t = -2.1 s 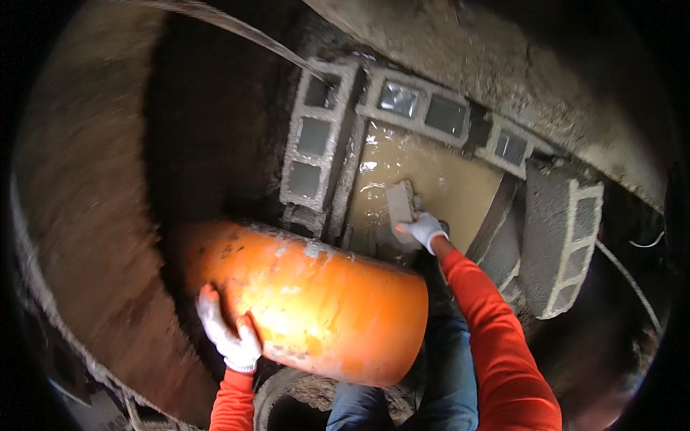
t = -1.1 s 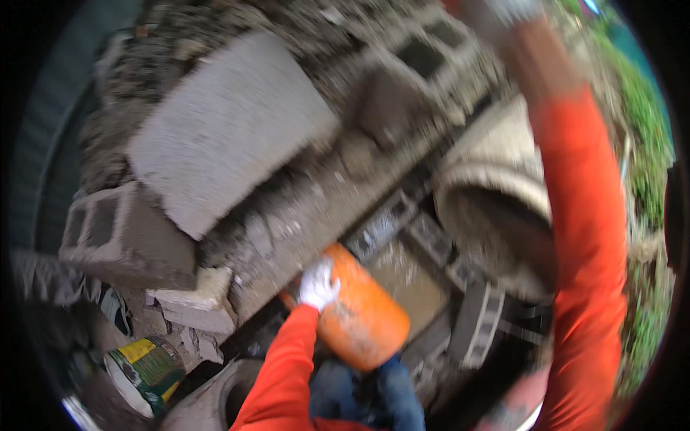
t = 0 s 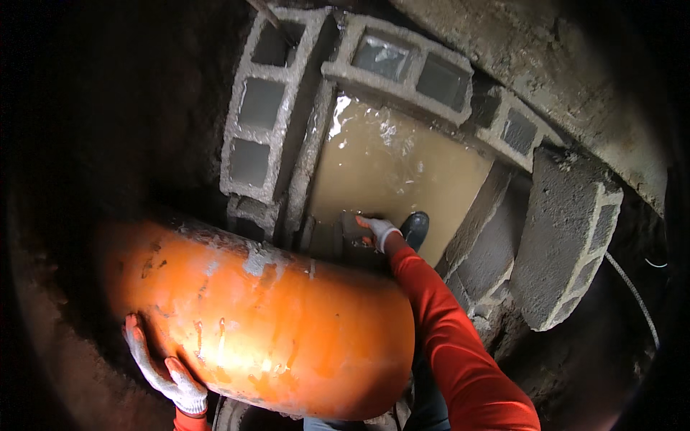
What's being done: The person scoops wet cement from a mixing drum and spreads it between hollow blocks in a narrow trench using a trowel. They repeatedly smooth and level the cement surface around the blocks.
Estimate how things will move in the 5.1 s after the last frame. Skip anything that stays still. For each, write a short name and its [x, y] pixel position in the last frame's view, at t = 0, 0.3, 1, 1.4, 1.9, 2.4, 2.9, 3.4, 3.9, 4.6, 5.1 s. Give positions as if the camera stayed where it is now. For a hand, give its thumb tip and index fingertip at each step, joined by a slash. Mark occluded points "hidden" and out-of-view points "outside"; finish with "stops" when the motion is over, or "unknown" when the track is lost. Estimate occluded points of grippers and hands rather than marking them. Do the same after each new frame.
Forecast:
small concrete chunk: [357, 232] [390, 231] hidden hidden hidden hidden hidden hidden hidden hidden hidden
wet gray hollow concrete block: [321, 239] [321, 239] [321, 239] [321, 239] [321, 239] [325, 240] [331, 242] [342, 244] [344, 244] [368, 210] [366, 201]
left hand: [169, 359]/[133, 326] [186, 346]/[152, 319] [208, 303]/[169, 273] [202, 328]/[162, 303] [168, 351]/[137, 319] [168, 352]/[139, 320] [166, 349]/[138, 319] [166, 351]/[139, 321] [170, 349]/[142, 320] [175, 346]/[147, 317] unknown
right hand: [355, 222]/[360, 217] [401, 233]/[408, 223] unknown

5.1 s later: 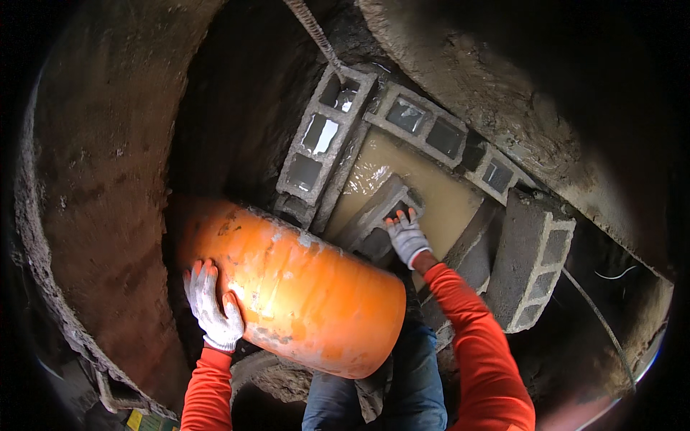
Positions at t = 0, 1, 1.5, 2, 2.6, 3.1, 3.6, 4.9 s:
wet gray hollow concrete block: [379, 219] [404, 233] [462, 237] outside hidden hidden hidden hidden
three-hole gray concrete block: [533, 262] [533, 262] [533, 262] [533, 262] [533, 262] [533, 262] [533, 278] [570, 228]
right hand: [396, 236]/[391, 218] [432, 261]/[433, 257] [479, 293]/[491, 267] unknown

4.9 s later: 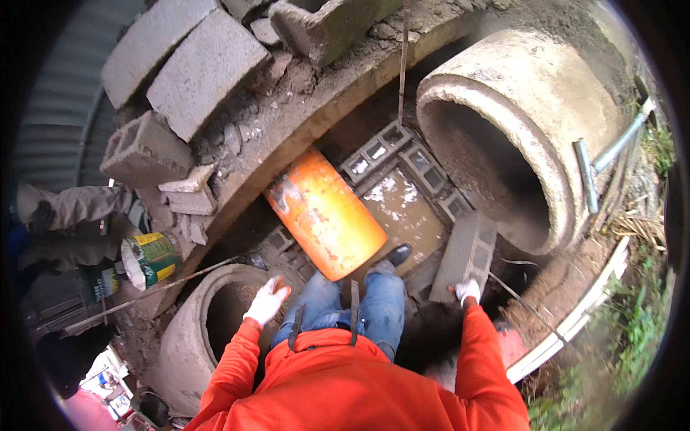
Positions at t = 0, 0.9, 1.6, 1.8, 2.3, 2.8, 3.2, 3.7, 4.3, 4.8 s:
three-hole gray concrete block: [466, 256] [374, 195] hidden [108, 17] stops
left hand: [267, 303]/[259, 292] [290, 240]/[336, 229] unknown
right hand: [423, 289]/[435, 291] [345, 401]/[368, 403] unknown

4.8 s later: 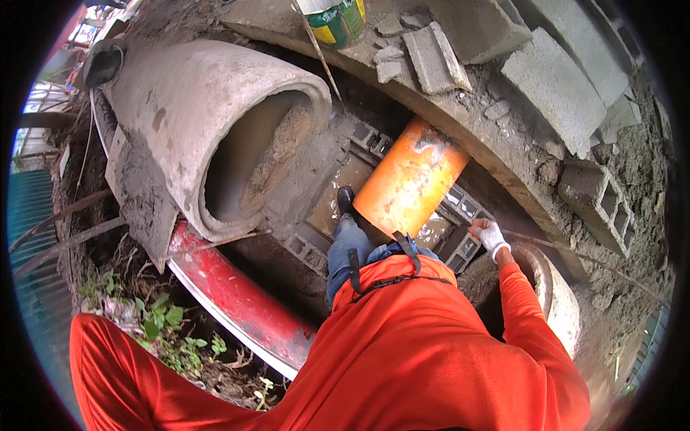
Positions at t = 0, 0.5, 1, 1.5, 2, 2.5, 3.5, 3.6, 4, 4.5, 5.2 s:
right hand: [471, 229]/[471, 223] [447, 249]/[453, 243] [430, 285]/[430, 285] [432, 303]/[426, 300] [427, 307]/[425, 304] [482, 197]/[487, 190] [453, 170]/[453, 186] [469, 168]/[467, 184] [462, 186]/[462, 186] [387, 152]/[392, 162] [261, 88]/[265, 88]

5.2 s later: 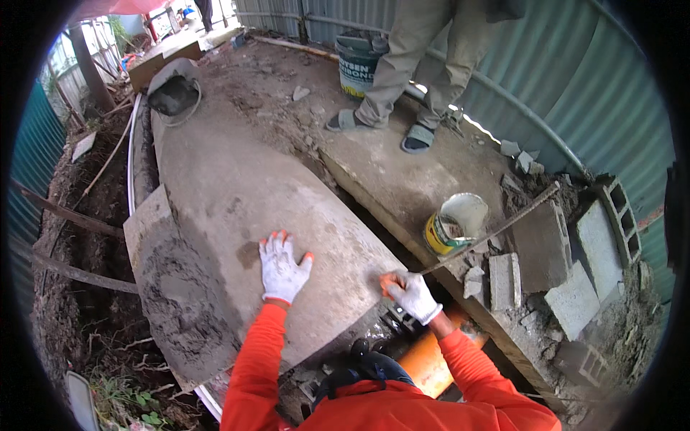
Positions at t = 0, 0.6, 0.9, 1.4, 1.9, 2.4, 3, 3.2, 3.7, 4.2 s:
dark green tool bucket: [360, 65] [360, 65] [360, 65] [367, 62] [348, 81] [349, 97] stops
wooden-handled trowel: hidden hidden hidden [299, 34] [299, 34] [299, 34] [314, 52] [318, 58] [320, 49] [284, 5]
left hand: [307, 255]/[290, 236] [301, 167]/[295, 163] [311, 169]/[306, 172] [314, 177]/[310, 182] [310, 176]/[307, 181] [313, 177]/[308, 179] [319, 173]/[314, 180] [319, 175]/[313, 178] [320, 172]/[315, 174] [313, 170]/[309, 175]
right hand: [385, 285]/[383, 282] [297, 127]/[299, 133] [335, 76]/[336, 71] [364, 50]/[365, 48] [380, 87]/[377, 77] [345, 50]/[347, 50] [354, 51]/[363, 43] [352, 60]/[363, 52] [357, 50]/[366, 50] outside

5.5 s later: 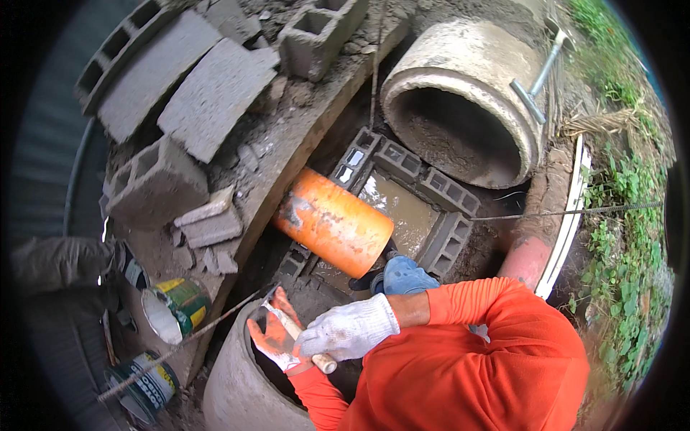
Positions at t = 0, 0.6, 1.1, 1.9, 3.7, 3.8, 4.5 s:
wooden-handled trowel: [295, 332] [380, 200] [379, 195] [363, 174] [366, 190] [362, 189] [359, 191]
left hand: [245, 322]/[272, 295] [347, 192]/[361, 197] [280, 154]/[258, 135] [279, 174]/[257, 142] [354, 183]/[360, 188] stops
right hand: [325, 358]/[312, 357] [368, 217]/[357, 217] [374, 194]/[375, 200] [364, 179]/[364, 182] [358, 182]/[353, 189] [358, 181]/[352, 186] [359, 184]/[353, 193]

